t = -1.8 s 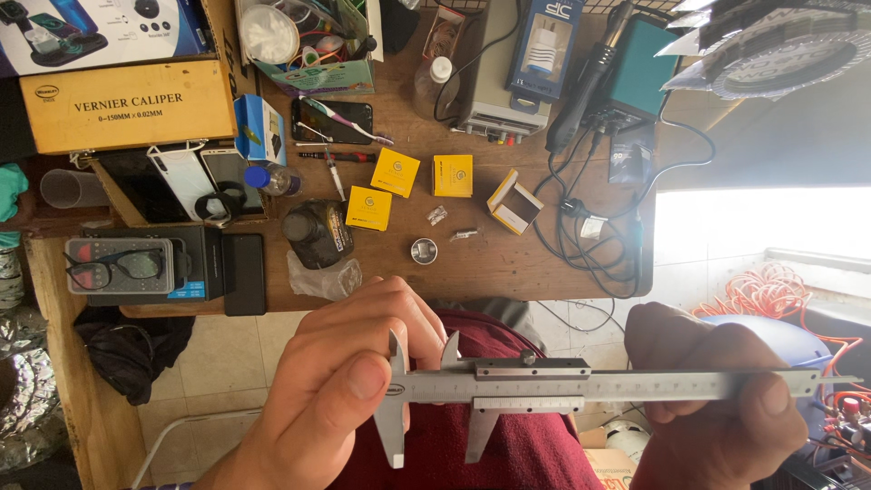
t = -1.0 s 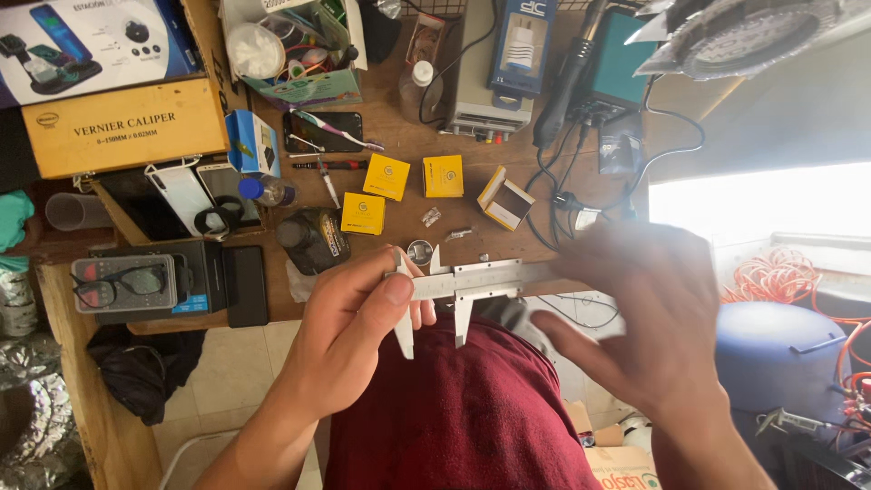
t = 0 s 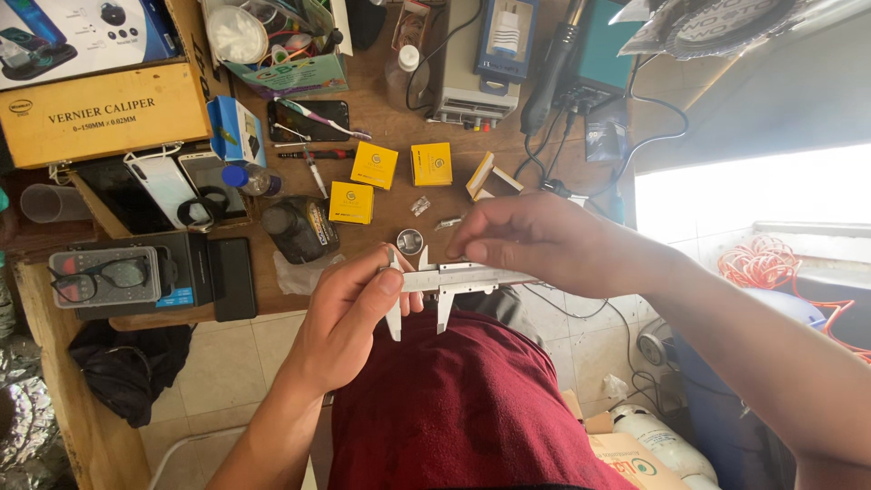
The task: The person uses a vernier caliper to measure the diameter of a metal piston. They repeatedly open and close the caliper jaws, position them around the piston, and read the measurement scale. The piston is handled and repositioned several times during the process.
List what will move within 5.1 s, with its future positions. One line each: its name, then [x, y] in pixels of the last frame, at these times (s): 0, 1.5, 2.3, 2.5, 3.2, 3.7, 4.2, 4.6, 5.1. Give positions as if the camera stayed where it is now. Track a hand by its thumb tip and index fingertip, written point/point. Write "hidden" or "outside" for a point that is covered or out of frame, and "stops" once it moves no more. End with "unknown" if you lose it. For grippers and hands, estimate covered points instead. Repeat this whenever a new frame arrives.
steel vernier caliper: [490, 276] [580, 230] [587, 211] [594, 204] [575, 229] [588, 216] [562, 233] [554, 235] [560, 217]
metal piston: [408, 242] [473, 238] [519, 254] [496, 254] [486, 269] [471, 267] [435, 245] [425, 220] [452, 248]
left hand: [394, 269]/[401, 308] [477, 268]/[460, 214] [512, 293]/[504, 232] [501, 283]/[476, 244] [484, 294]/[474, 252] [501, 312]/[468, 240] [471, 263]/[459, 235] [453, 251]/[420, 188] [478, 287]/[447, 217]
right hand: [467, 255]/[451, 266] [575, 248]/[593, 248] [506, 288]/[518, 233] [509, 278]/[515, 233] [503, 289]/[496, 243] [623, 227]/[582, 190] [551, 253]/[605, 205] [567, 245]/[594, 255] [606, 205]/[631, 272]

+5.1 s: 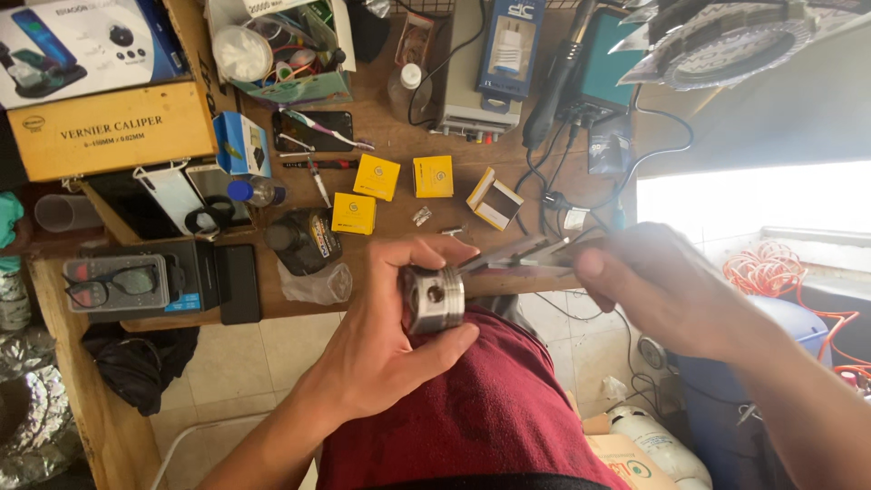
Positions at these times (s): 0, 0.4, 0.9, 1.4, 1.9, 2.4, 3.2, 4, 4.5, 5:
steel vernier caliper: [544, 259] [540, 273] [547, 270] [543, 278] [543, 293] [547, 303] [552, 328] [553, 320] stops
metal piston: [433, 299] [441, 313] [439, 294] [445, 305] [441, 288] [415, 243] [452, 275] [463, 272] stops
left hand: [459, 332]/[430, 267] [474, 356]/[445, 275] [465, 324]/[444, 261] [471, 348]/[467, 257] [471, 334]/[462, 245] [444, 280]/[438, 211] [422, 269]/[479, 268] [435, 265]/[487, 251] stops
right hand: [586, 254]/[612, 312] [581, 242]/[627, 283] [595, 263]/[630, 294] [579, 256]/[614, 301] [600, 271]/[617, 318] [557, 328]/[607, 290] [534, 363]/[613, 317] [532, 343]/[610, 314] [532, 341]/[602, 309] [532, 339]/[590, 304]

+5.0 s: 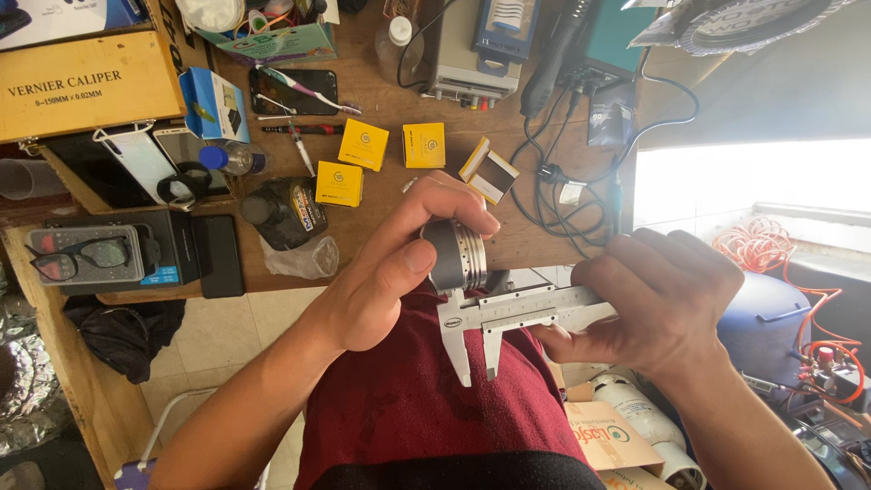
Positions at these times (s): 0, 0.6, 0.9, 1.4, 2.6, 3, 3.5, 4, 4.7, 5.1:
steel vernier caliper: [544, 304] [542, 305] [544, 304] [539, 305] [531, 296] [529, 293] [528, 293] [527, 293] [535, 308] [555, 306]
metal piston: [455, 255] [453, 258] [455, 258] [432, 220] [442, 247] [442, 247] [442, 246] [442, 245] [418, 205] [409, 221]
left hand: [421, 246]/[484, 232] [424, 251]/[483, 233] [425, 251]/[483, 236] [415, 208]/[460, 200] [415, 235]/[465, 221] [432, 255]/[468, 217] [429, 247]/[467, 219] [427, 243]/[465, 218] [434, 211]/[427, 190] [407, 246]/[421, 223]
right hand: [526, 328]/[589, 291] [525, 327]/[586, 293] [524, 326]/[587, 291] [510, 344]/[578, 290] [516, 321]/[572, 284] [510, 316]/[566, 284] [511, 315]/[569, 284] [510, 314]/[565, 284] [518, 332]/[578, 303] [566, 310]/[588, 297]

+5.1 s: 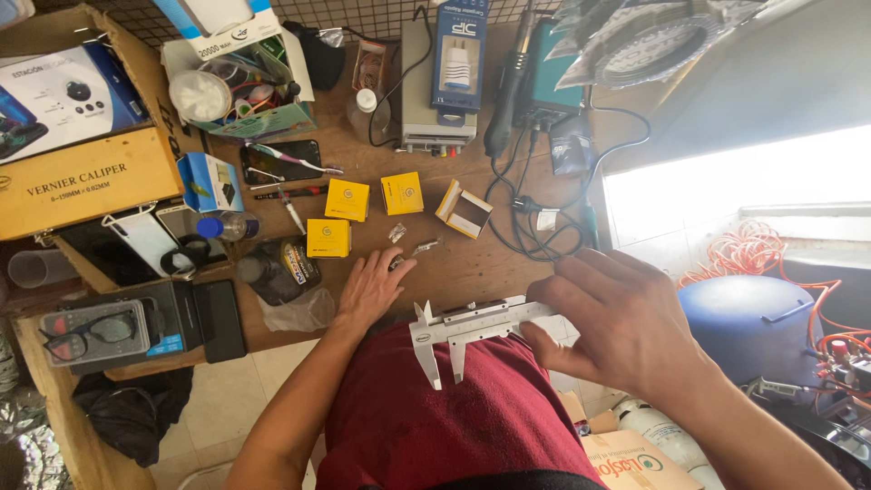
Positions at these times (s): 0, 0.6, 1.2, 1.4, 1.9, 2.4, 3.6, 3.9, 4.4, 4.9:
steel vernier caliper: [514, 316] [498, 324] [496, 322] [496, 322] [494, 322] [493, 319] [480, 279] [483, 277] [482, 301] [494, 304]
left hand: [397, 287]/[407, 263] [470, 294]/[447, 289] [478, 313]/[440, 305] [470, 314]/[445, 310] [468, 307]/[446, 309] [474, 311]/[445, 302] [416, 286]/[449, 249] [396, 284]/[433, 244] [384, 305]/[425, 262] [381, 272]/[397, 297]
right hand: [524, 318]/[543, 304] [511, 327]/[524, 308] [505, 323]/[528, 308] [503, 321]/[528, 308] [500, 317]/[527, 307] [499, 316]/[527, 304] [486, 289]/[504, 263] [523, 407]/[519, 379] [573, 284]/[538, 323] [577, 279]/[549, 328]

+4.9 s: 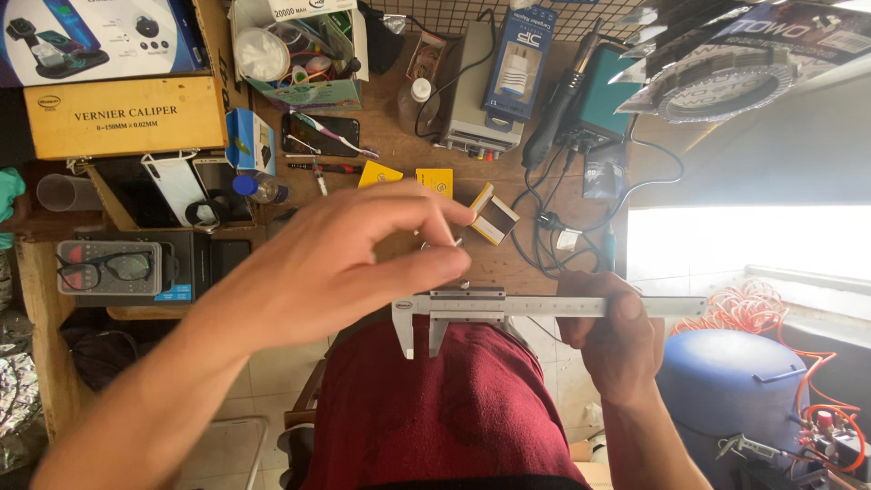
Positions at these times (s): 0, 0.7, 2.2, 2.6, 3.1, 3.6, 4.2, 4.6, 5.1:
steel vernier caliper: [531, 306] [540, 314] [547, 338] [542, 332] [536, 337] [541, 354] [540, 365] stops
left hand: [451, 249]/[451, 280] [497, 299]/[464, 291] [384, 349]/[372, 368] [374, 345]/[364, 362] [358, 348]/[366, 366] [357, 367]/[373, 383] [353, 381]/[367, 395] stops
right hand: [625, 295]/[580, 340] [631, 307]/[581, 349] [681, 318]/[629, 347] [684, 325]/[634, 334] [684, 325]/[643, 328] [694, 343]/[646, 337] [704, 350]/[654, 351] [703, 349]/[656, 342] [710, 356]/[659, 336]

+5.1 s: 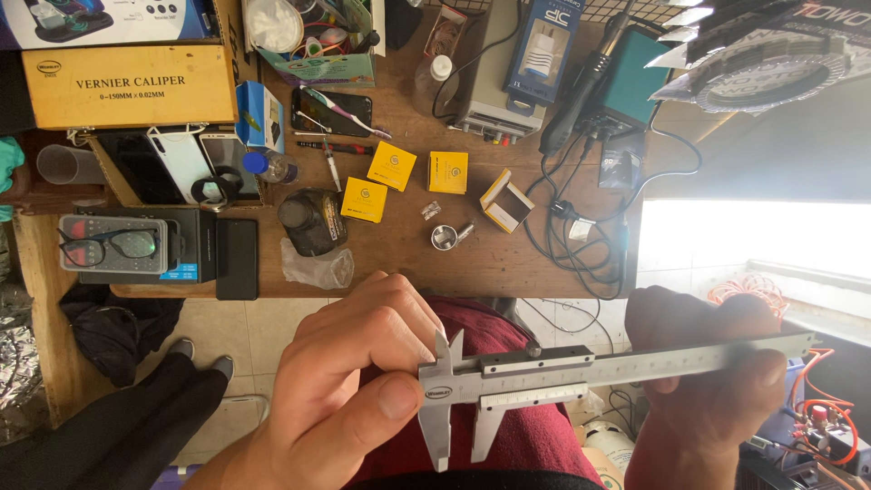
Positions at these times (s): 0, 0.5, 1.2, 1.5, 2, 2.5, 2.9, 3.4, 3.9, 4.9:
steel vernier caliper: [599, 370] [601, 381] [604, 381] [606, 383] [606, 382] [605, 381] [606, 382] [605, 380] [605, 382] [607, 388]
left hand: [412, 384]/[409, 391] [409, 398]/[414, 406] [418, 393]/[426, 414] [417, 395]/[424, 421] [412, 400]/[412, 413] [404, 396]/[412, 405] [413, 398]/[407, 401] [413, 393]/[403, 398] [413, 393]/[403, 403] [408, 397]/[398, 407]
right hand: [771, 361]/[713, 337] [785, 361]/[704, 377] [794, 352]/[702, 379] [798, 367]/[715, 376] [792, 365]/[714, 376] [789, 366]/[718, 374] [789, 367]/[715, 375] [790, 370]/[710, 374] [791, 374]/[721, 377] [684, 273]/[708, 324]

